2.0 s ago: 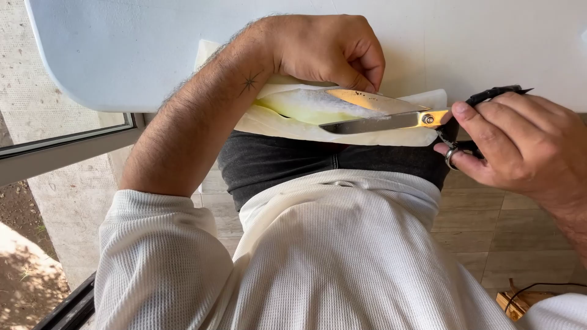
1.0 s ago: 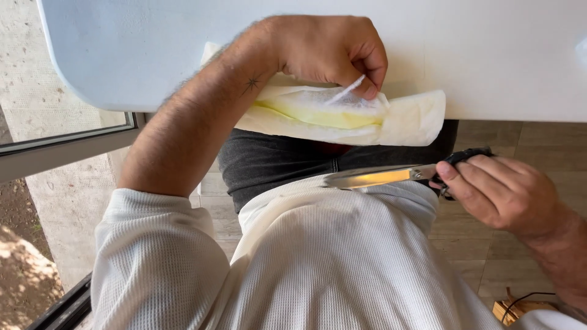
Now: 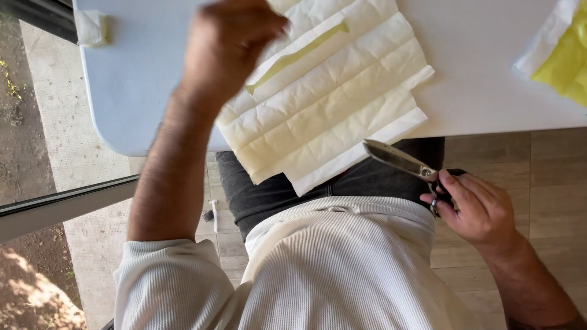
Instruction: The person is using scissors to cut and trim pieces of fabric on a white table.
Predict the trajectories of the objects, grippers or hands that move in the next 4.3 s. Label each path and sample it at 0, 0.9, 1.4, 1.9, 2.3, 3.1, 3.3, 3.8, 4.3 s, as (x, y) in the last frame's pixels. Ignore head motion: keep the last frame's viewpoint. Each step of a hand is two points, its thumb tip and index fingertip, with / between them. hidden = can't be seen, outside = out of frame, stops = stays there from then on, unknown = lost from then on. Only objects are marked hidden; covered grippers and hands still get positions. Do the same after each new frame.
large metal scissors with black handles: (426, 172) (451, 156) (437, 175) (417, 185) (450, 170) (448, 167) (449, 163) (438, 158) (436, 154)
cream quilted fabric with yellow slit: (312, 73) (336, 85) (339, 81) (341, 77) (343, 80) (348, 88) stops
left hand: (289, 27)/(287, 31) (326, 168)/(331, 139) (331, 102)/(340, 121) (366, 95)/(374, 99) (385, 117)/(374, 106) (369, 106)/(365, 121) (378, 109)/(368, 120) (381, 104)/(369, 119) (375, 111)/(362, 117)
right hand: (422, 193)/(441, 172) (440, 181)/(467, 165) (453, 203)/(456, 182) (420, 226)/(431, 193) (455, 204)/(468, 181) (466, 187)/(475, 171) (469, 185)/(477, 167) (459, 180)/(465, 162) (455, 178)/(459, 155)

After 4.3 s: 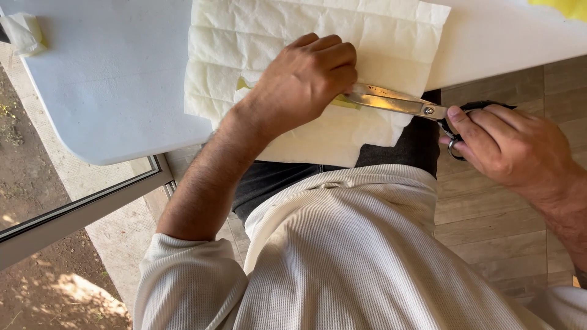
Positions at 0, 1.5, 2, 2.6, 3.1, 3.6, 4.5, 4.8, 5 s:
large metal scissors with black handles: (428, 111) (416, 97) (396, 87) (402, 96) (409, 101) (396, 104) (382, 107) stops
cream quilted fabric with yellow slit: (314, 57) (303, 59) (305, 59) (316, 67) (317, 68) (315, 70) stops
left hand: (350, 74)/(336, 85) (310, 67)/(303, 74) (313, 64)/(302, 74) (284, 101)/(283, 81) (310, 133)/(286, 102) (283, 90)/(273, 106) (284, 96)/(275, 100) stops
right hand: (452, 134)/(454, 108) (438, 115)/(441, 90) (426, 105)/(418, 77) (428, 120)/(424, 85) (434, 116)/(432, 94) (421, 124)/(420, 93) (404, 127)/(405, 96) (403, 126)/(403, 100) (405, 116)/(400, 98)

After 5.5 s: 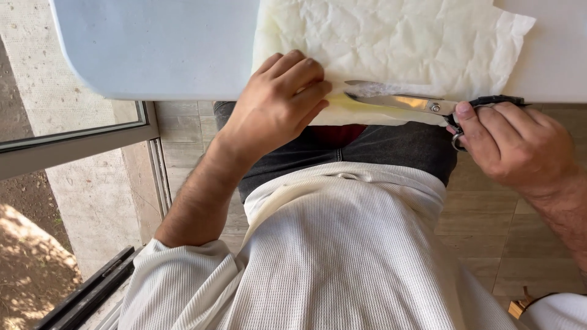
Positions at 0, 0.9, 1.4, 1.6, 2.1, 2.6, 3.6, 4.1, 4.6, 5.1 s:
large metal scissors with black handles: (435, 107) (426, 101) (422, 95) (418, 96) (415, 93) (415, 98) (407, 143) (449, 111) (465, 103) (446, 86)
cream quilted fabric with yellow slit: (387, 53) (386, 52) (385, 56) (386, 61) (391, 69) (391, 63) (401, 42) (407, 2) stops
long white batting strip: (385, 90) (373, 83) (372, 79) (369, 82) (360, 77) hidden hidden (188, 38) hidden hidden
left hand: (327, 96)/(322, 89) (326, 87)/(314, 83) (320, 70)/(312, 77) (324, 68)/(315, 77) (322, 67)/(317, 76) (316, 58)/(313, 72) (300, 10)/(300, 16) (157, 122)/(176, 130) (269, 121)/(269, 135) (311, 8)/(309, 21)
right hand: (454, 135)/(459, 101) (460, 100)/(452, 94) (455, 109)/(450, 89) (446, 113)/(446, 90) (452, 91)/(449, 89) (447, 114)/(444, 95) (435, 157)/(428, 138) (451, 133)/(471, 114) (450, 132)/(481, 113) (454, 115)/(470, 93)

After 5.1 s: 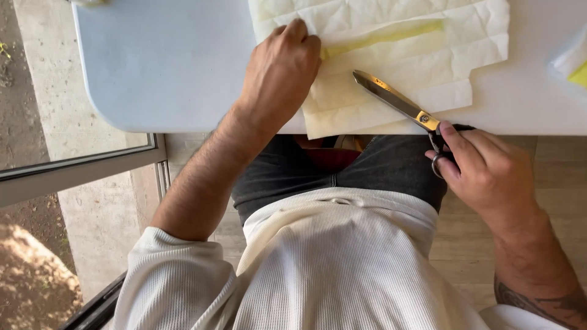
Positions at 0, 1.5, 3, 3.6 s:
large metal scissors with black handles: (425, 119) (393, 121) (398, 140) (409, 166)
cream quilted fabric with yellow slit: (381, 46) (377, 94) (360, 100) (360, 100)
left hand: (300, 53)/(298, 65) (296, 77)/(300, 84) (242, 56)/(242, 68) (277, 133)/(273, 137)
right hand: (434, 145)/(445, 125) (409, 147)/(415, 126) (409, 170)/(416, 144) (411, 201)/(425, 172)

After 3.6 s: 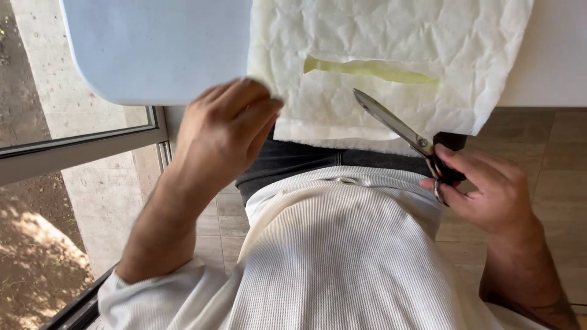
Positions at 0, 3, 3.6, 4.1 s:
large metal scissors with black handles: (423, 144) (401, 87) (418, 100) (398, 163)
cream quilted fabric with yellow slit: (381, 55) (381, 55) (381, 55) (384, 43)
left hand: (280, 104)/(276, 109) (279, 21)/(272, 33) (296, 145)/(286, 140) (303, 112)/(281, 41)
right hand: (422, 182)/(440, 150) (422, 113)/(427, 88) (429, 128)/(442, 105) (427, 189)/(425, 163)

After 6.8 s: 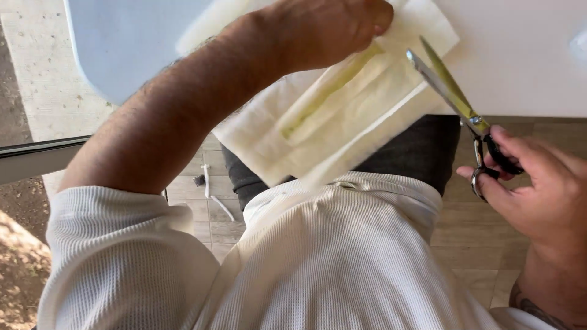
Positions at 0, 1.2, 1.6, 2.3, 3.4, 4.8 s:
large metal scissors with black handles: (475, 122) (437, 144) (435, 144) (486, 128) (437, 155) (436, 144)
cream quilted fabric with yellow slit: (321, 87) (315, 70) (314, 64) (309, 41) outside (391, 18)
left hand: (364, 28)/(366, 22) (373, 51)/(372, 67) (369, 48)/(367, 59) (367, 74)/(348, 34) (382, 80)/(357, 94) (415, 69)/(410, 87)
right hand: (468, 163)/(497, 131) (442, 182)/(457, 146) (439, 180)/(457, 148) (454, 163)/(494, 137) (444, 184)/(458, 164) (450, 176)/(458, 149)

